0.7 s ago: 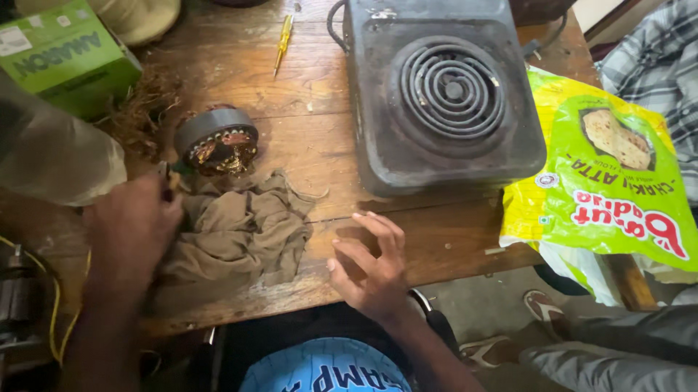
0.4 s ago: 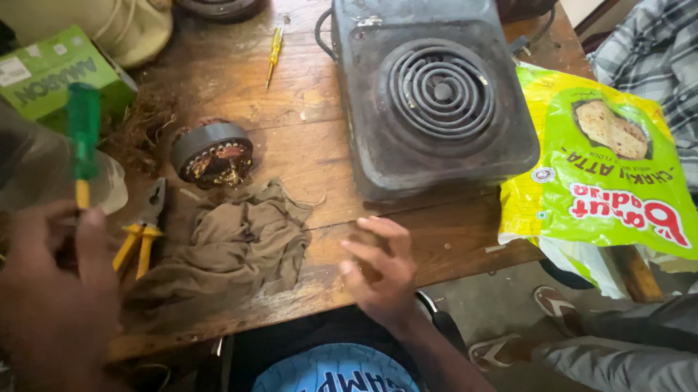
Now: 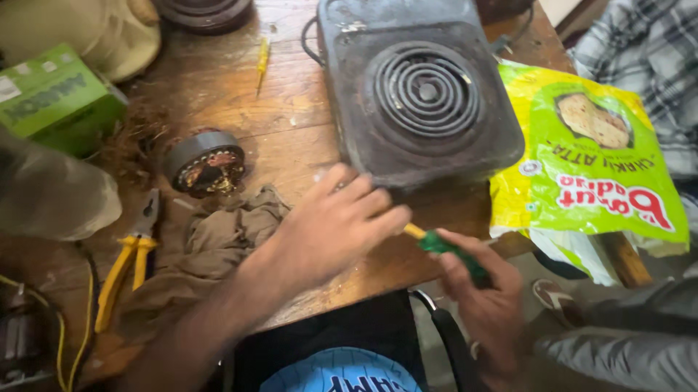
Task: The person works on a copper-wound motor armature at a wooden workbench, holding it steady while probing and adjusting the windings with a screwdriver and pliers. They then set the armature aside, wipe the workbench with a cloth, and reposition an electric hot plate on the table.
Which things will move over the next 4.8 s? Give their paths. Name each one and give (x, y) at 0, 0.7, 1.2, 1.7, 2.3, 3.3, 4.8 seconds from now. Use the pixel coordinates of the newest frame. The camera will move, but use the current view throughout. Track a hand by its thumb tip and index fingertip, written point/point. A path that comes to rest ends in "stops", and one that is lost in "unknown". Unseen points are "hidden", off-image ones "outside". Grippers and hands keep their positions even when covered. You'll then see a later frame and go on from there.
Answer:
green-handled screwdriver with yellow shaft: (420, 234) (476, 196) (454, 196) (497, 200) (514, 201) (528, 153) (514, 171)
gray electric coil hot plate: (421, 85) (421, 85) (421, 85) (421, 85) (421, 85) (418, 82) (392, 87)
left hand: (376, 235)/(396, 206) (418, 134)/(411, 120) (413, 131)/(412, 109) (412, 131)/(409, 114) (412, 131)/(409, 114) (354, 126)/(352, 123) (304, 110)/(310, 119)
right hand: (455, 256)/(446, 231) (488, 224)/(501, 199) (451, 220)/(465, 200) (496, 224)/(516, 202) (518, 223)/(526, 199) (499, 165)/(501, 155) (481, 190)/(495, 174)

